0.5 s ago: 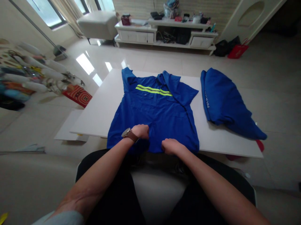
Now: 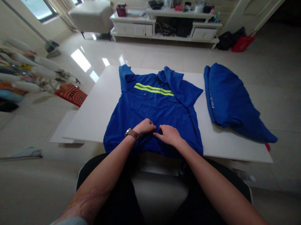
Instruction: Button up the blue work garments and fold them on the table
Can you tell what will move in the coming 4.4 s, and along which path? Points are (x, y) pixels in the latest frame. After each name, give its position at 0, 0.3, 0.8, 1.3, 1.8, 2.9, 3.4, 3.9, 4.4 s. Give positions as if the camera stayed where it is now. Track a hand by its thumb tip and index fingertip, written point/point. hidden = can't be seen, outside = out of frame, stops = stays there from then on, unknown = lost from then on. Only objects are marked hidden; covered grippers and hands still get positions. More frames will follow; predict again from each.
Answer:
blue work jacket with reflective yellow stripes: (155, 111) (155, 109) (155, 109) (155, 109) (155, 109) (154, 109) (154, 110) (156, 121) (156, 122)
left hand: (155, 129)/(154, 131) (154, 127)/(154, 128) (155, 125)/(155, 123) (155, 125)/(157, 124) (156, 124)/(157, 124) (155, 124)/(156, 120) (147, 123)/(148, 118) (149, 130)/(145, 130) (152, 130)/(149, 130)
right hand: (154, 134)/(160, 132) (158, 126)/(155, 126) (158, 121)/(157, 124) (158, 121)/(159, 123) (160, 121)/(160, 122) (158, 121)/(158, 123) (158, 123)/(156, 123) (155, 128)/(160, 126) (160, 130)/(160, 129)

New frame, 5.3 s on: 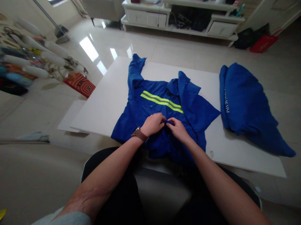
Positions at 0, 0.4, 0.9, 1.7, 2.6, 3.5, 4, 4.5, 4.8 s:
blue work jacket with reflective yellow stripes: (165, 119) (165, 119) (166, 119) (164, 128) (165, 129) (161, 131) (160, 133) (165, 136) (162, 133)
left hand: (163, 123)/(166, 123) (162, 122)/(164, 122) (162, 125)/(165, 125) (160, 129)/(157, 129) (162, 123)/(166, 122) (163, 128)/(161, 125) (159, 128)/(159, 127) (157, 119)/(158, 116) (132, 98)/(131, 96)
right hand: (167, 124)/(166, 123) (167, 123)/(166, 123) (171, 121)/(170, 122) (168, 127)/(170, 126) (168, 124)/(169, 125) (181, 110)/(183, 110) (221, 77)/(215, 81) (289, 150)/(286, 146) (201, 114)/(203, 110)

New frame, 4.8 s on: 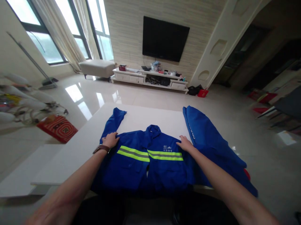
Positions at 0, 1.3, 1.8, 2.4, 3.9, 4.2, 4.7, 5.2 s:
blue work jacket with reflective yellow stripes: (149, 167) (144, 145) (141, 138) (139, 127) (157, 138) stops
left hand: (118, 136)/(117, 134) (121, 166)/(122, 154) (122, 145)/(119, 137) (127, 131)/(124, 125) (146, 146)/(144, 147) (150, 155)/(157, 153) (155, 154)/(157, 152) (155, 156)/(155, 156)
right hand: (178, 142)/(178, 138) (162, 178)/(160, 159) (151, 148)/(152, 135) unknown

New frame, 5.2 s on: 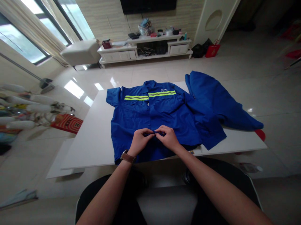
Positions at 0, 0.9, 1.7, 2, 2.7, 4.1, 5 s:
left hand: (154, 135)/(154, 134) (155, 134)/(153, 130) (153, 136)/(154, 132) (155, 136)/(157, 133) (152, 136)/(156, 137) (137, 159)/(138, 154) (113, 159)/(114, 158)
right hand: (156, 133)/(154, 134) (156, 132)/(154, 132) (155, 135)/(156, 135) (156, 134)/(158, 134) (156, 133)/(157, 135) (160, 148)/(161, 144) (161, 144)/(159, 140)

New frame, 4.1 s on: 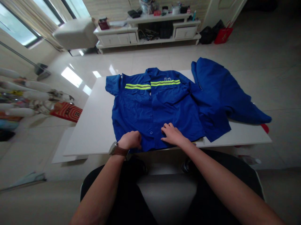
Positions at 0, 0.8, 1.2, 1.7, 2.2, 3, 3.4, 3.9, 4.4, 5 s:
left hand: (139, 149)/(140, 144) (115, 147)/(116, 146) (151, 133)/(151, 131) (152, 132)/(153, 131) (154, 133)/(156, 132) (155, 133)/(158, 132) (158, 128)/(157, 131) (156, 130)/(155, 127) (157, 127)/(154, 124) (159, 131)/(156, 125)
right hand: (162, 139)/(163, 135) (164, 135)/(162, 131) (157, 132)/(156, 133) (160, 132)/(162, 126) (161, 135)/(157, 131) (159, 131)/(158, 132) (158, 130)/(157, 132) (158, 130)/(157, 130) (159, 126)/(160, 129) (159, 126)/(160, 128)

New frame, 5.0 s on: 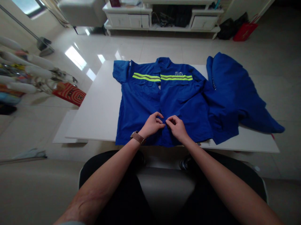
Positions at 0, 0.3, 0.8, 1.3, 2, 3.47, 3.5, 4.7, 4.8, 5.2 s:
blue work jacket with reflective yellow stripes: (162, 101) (162, 101) (162, 101) (162, 107) (163, 115) stops
left hand: (165, 126)/(163, 119) (164, 127)/(162, 119) (156, 131)/(155, 120) (152, 128)/(156, 123) (157, 131)/(155, 130) (163, 124)/(163, 126) (163, 123)/(163, 126) (162, 124)/(160, 119) stops
right hand: (166, 120)/(167, 123) (166, 120)/(167, 122) (168, 128)/(165, 125) (168, 127)/(167, 126) (161, 131)/(162, 131) (166, 126)/(162, 121) (166, 126)/(162, 121) (166, 123)/(164, 122) stops

